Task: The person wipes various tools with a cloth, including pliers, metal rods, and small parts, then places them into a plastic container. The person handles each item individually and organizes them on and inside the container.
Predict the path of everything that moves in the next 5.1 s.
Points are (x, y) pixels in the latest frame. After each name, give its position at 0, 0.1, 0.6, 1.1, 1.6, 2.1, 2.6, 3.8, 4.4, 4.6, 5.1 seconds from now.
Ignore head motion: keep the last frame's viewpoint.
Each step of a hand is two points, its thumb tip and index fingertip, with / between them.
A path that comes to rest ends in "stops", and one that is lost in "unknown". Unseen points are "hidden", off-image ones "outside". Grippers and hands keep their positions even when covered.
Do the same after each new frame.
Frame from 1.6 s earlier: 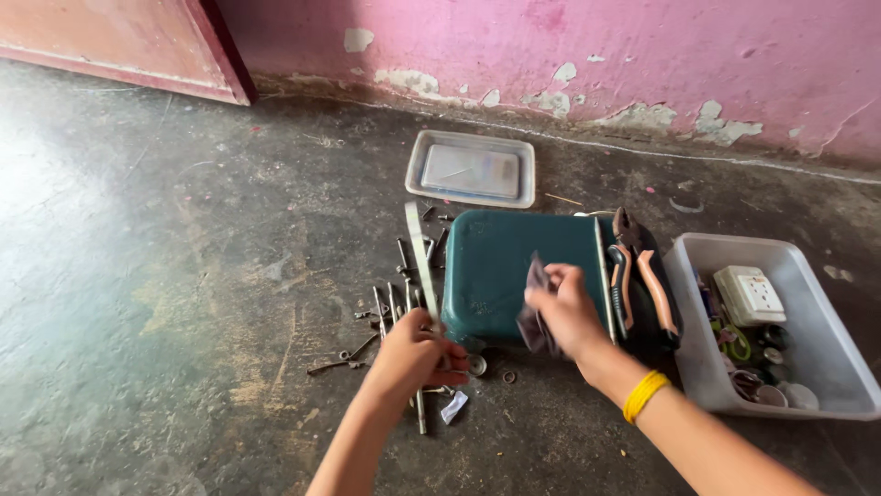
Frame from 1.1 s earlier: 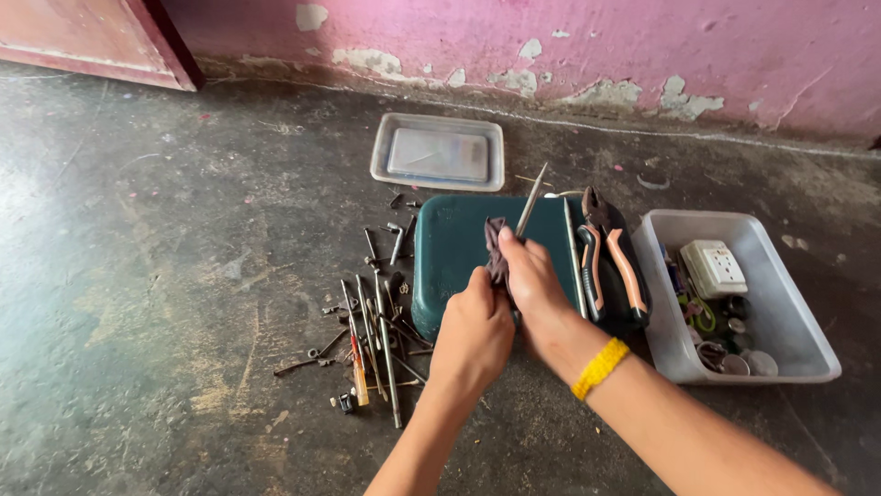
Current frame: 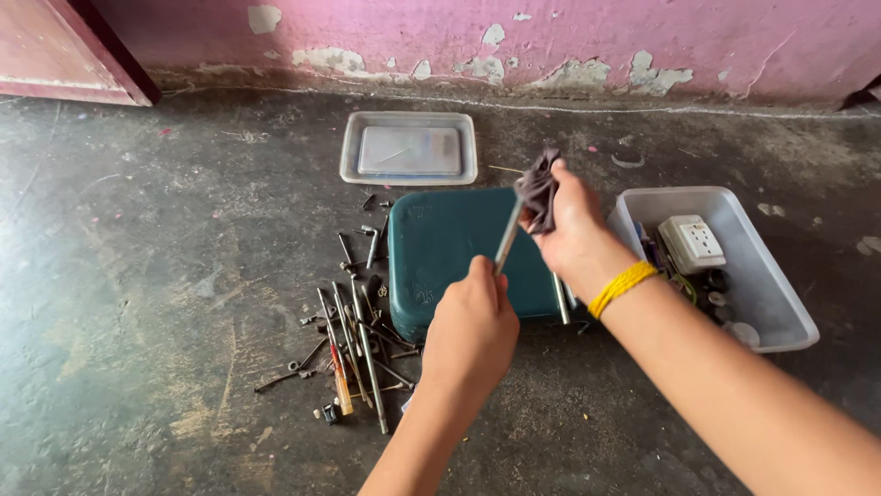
dark purple-brown cloth: (538, 190) (506, 224) (536, 181) (537, 215) (569, 210) (497, 240) (480, 263) (520, 197) (501, 219) (521, 215) (466, 254)
long pointed metal rod: (505, 245) (486, 238) (526, 251) (535, 253) (554, 262) (490, 220) (519, 281) (520, 263) (509, 246) (514, 257) (477, 234)
left hand: (500, 275)/(489, 288) (489, 271)/(482, 277) (518, 287)/(508, 299) (530, 288)/(519, 286) (550, 290)/(536, 299) (513, 294)/(496, 279) (448, 277)/(460, 227) (525, 294)/(518, 311) (511, 277)/(504, 281) (509, 297)/(499, 306) (439, 283)/(434, 270)
right hand: (559, 162)/(540, 175) (518, 183)/(497, 201) (547, 165)/(531, 189) (550, 192)/(537, 211) (587, 184)/(572, 201) (499, 222)/(478, 234) (475, 258)/(483, 265) (532, 183)/(526, 212) (511, 192)/(504, 213) (528, 187)/(520, 211) (473, 257)/(477, 241)

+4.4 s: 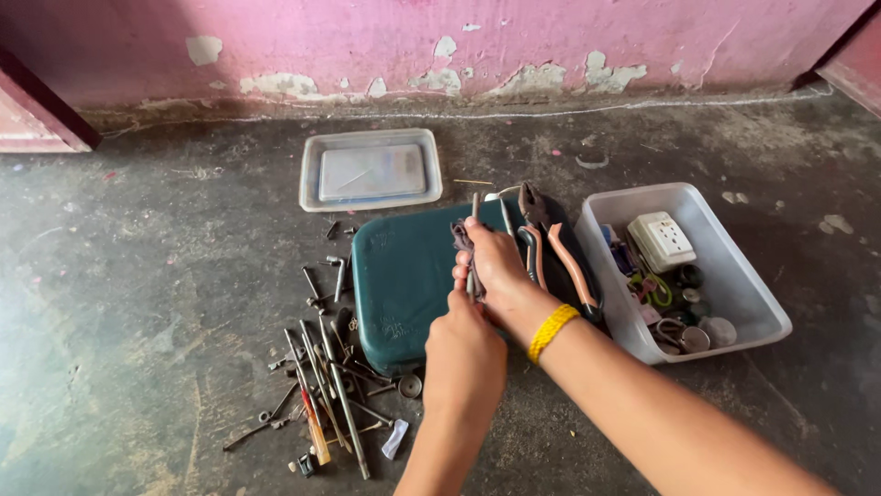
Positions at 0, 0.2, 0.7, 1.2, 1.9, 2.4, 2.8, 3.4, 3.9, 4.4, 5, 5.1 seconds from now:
dark purple-brown cloth: (464, 245) (485, 237) (426, 295) (466, 251) (494, 243) (447, 288) (405, 328) (391, 334) (423, 305) (463, 254) (477, 246) (474, 256)
long pointed metal rod: (474, 276) (480, 286) (435, 272) (477, 273) (510, 274) (506, 268) stops
thick pointed metal rod: (344, 400) (344, 400) (344, 400) (344, 400) (344, 400) (344, 400) (344, 400) (307, 379) (335, 338) (436, 321) (460, 315) (458, 311)
left hand: (478, 312)/(471, 316) (477, 333)/(468, 344) (401, 330)/(395, 315) (446, 354)/(383, 272) (454, 376)/(392, 299) (438, 375)/(395, 296) (327, 361)/(329, 340) (324, 397)/(327, 419) (377, 335)/(385, 343) (450, 348)/(445, 362) (471, 351)/(464, 368) (467, 339)/(464, 352)
right hand: (471, 217)/(466, 239) (489, 208)/(484, 234) (434, 298)/(436, 279) (457, 265)/(473, 243) (495, 247)/(503, 235) (406, 320)/(398, 292) (417, 330)/(404, 301) (408, 341)/(389, 302) (432, 265)/(404, 283) (466, 229)/(459, 253) (476, 218)/(473, 239) (475, 236)/(471, 263)

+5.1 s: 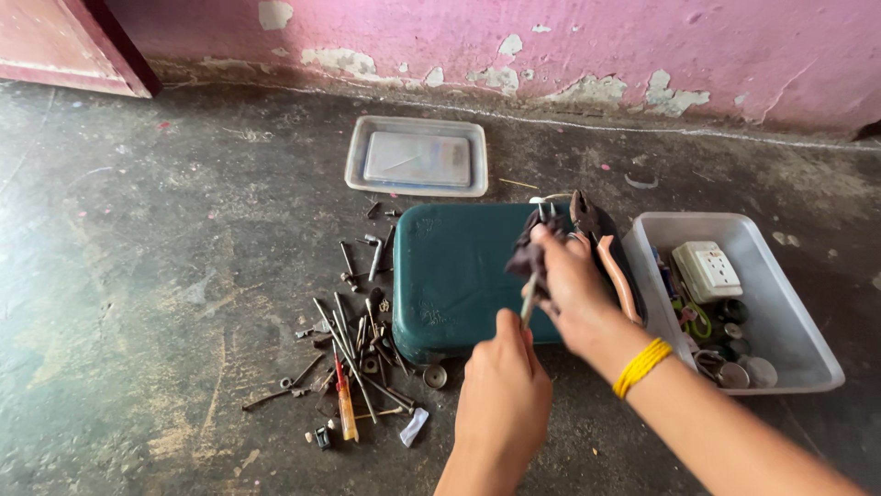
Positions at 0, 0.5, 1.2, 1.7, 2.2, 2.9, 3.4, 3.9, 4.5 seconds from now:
dark purple-brown cloth: (531, 252) (507, 281) (520, 260) (508, 273) (479, 314) (504, 293) (557, 296) (510, 291) (487, 309)
thick pointed metal rod: (529, 300) (513, 310) (531, 291) (516, 272) (475, 315) (498, 295) (507, 305) (501, 301) (461, 294)
left hand: (525, 331)/(517, 344) (515, 328)/(506, 334) (531, 310)/(523, 316) (533, 328)/(518, 329) (461, 315)/(442, 314) (470, 295)/(468, 287) (477, 317)/(456, 321) (496, 313)/(483, 341) (447, 319)/(450, 338)
right hand: (536, 232)/(528, 258) (513, 230)/(504, 251) (536, 223)/(519, 251) (514, 256)/(494, 259) (499, 305)/(497, 297) (515, 285)/(518, 279) (558, 294)/(556, 285) (522, 276)/(519, 268) (495, 283)/(471, 289)

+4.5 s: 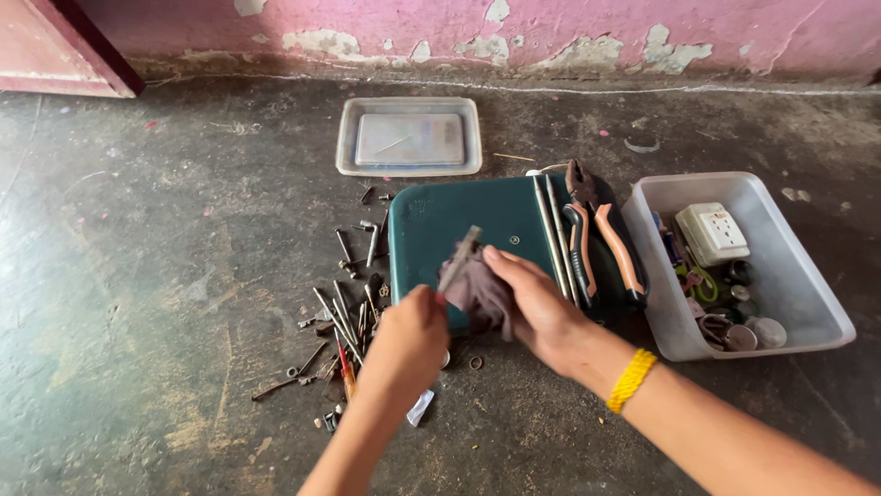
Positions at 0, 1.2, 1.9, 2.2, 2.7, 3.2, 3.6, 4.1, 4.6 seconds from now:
dark purple-brown cloth: (478, 289) hidden (601, 183) (589, 137) (587, 164) (582, 138) (577, 108) (519, 179) (450, 263)
thick pointed metal rod: (450, 276) (539, 247) (545, 256) stops
white cylindrical capacitor with wires: (533, 174) (533, 174) (533, 174) (533, 174) (544, 186) (544, 184) (518, 119) (488, 243) (433, 271)
left hand: (438, 301)/(444, 321) (478, 300)/(482, 254) (523, 275)/(502, 224) (526, 226)/(507, 204) (541, 236)/(544, 202) (538, 231)/(537, 196) (500, 215)/(492, 189) (510, 252)/(482, 236) (455, 288)/(435, 258)
right hand: (484, 263)/(461, 270) (538, 253)/(553, 240) (609, 147)/(596, 148) (593, 142)/(590, 133) (579, 178)/(582, 172) (587, 173)/(582, 173) (561, 105)/(562, 103) (511, 217)/(511, 210) (470, 291)/(448, 225)

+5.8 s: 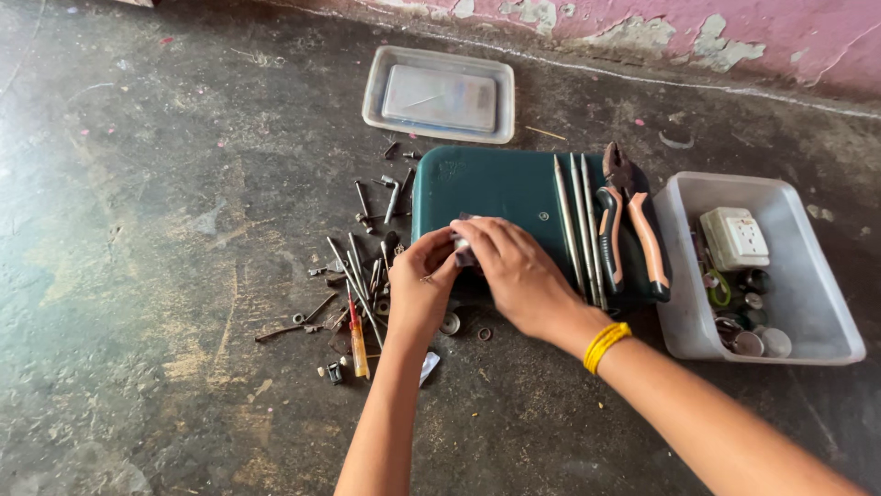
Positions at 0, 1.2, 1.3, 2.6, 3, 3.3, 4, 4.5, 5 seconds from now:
dark purple-brown cloth: (465, 237) (505, 221) (517, 215) (503, 218) (566, 201) (625, 201) (812, 228) (744, 216) (717, 213)
white cylindrical capacitor with wires: (461, 247) (497, 278) (509, 274) (485, 229) (527, 247) (596, 257) (756, 232) (710, 229) (705, 227)
left hand: (463, 250)/(459, 227) (504, 244)/(489, 241) (519, 247)/(496, 245) (479, 219)/(497, 205) (504, 215)/(506, 219) (591, 218)/(583, 206) (540, 308)/(520, 208) (535, 307)/(532, 211) (535, 307)/(531, 212)
right hand: (496, 258)/(459, 216) (512, 213)/(489, 217) (516, 206)/(499, 213) (529, 244)/(500, 193) (542, 206)/(551, 181) (600, 201)/(596, 194) (795, 217)/(789, 220) (720, 220)/(734, 212) (718, 224)/(716, 204)

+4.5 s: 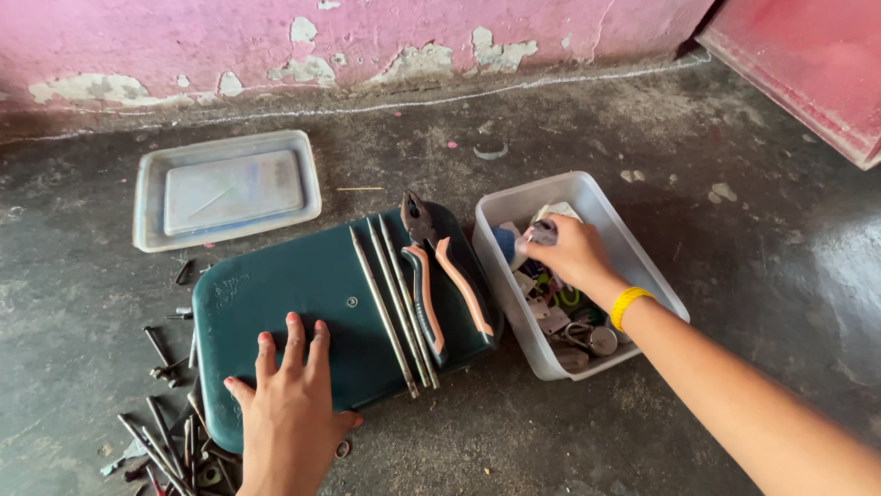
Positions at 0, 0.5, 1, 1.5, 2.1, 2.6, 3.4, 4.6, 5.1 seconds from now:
dark purple-brown cloth: (542, 233) (518, 238) (571, 189) (274, 355) (255, 374) (249, 422) (345, 335) (359, 365) (366, 349)
red and yellow screwdriver: outside outside outside outside (177, 489) (182, 461) (329, 383) (339, 355) (360, 361)
left hand: (355, 425)/(317, 319) (354, 426)/(316, 321) (348, 430)/(310, 323) (296, 444)/(281, 411) outside outside/(160, 486) (302, 434)/(309, 449) (312, 415)/(311, 437) (347, 417)/(336, 416)
right hand: (522, 245)/(534, 230) (523, 249)/(514, 229) (540, 193)/(548, 173) (274, 388)/(271, 324) (271, 420)/(265, 358) (237, 415)/(229, 414) (334, 312)/(332, 335) (333, 281)/(336, 329) (364, 272)/(348, 307)

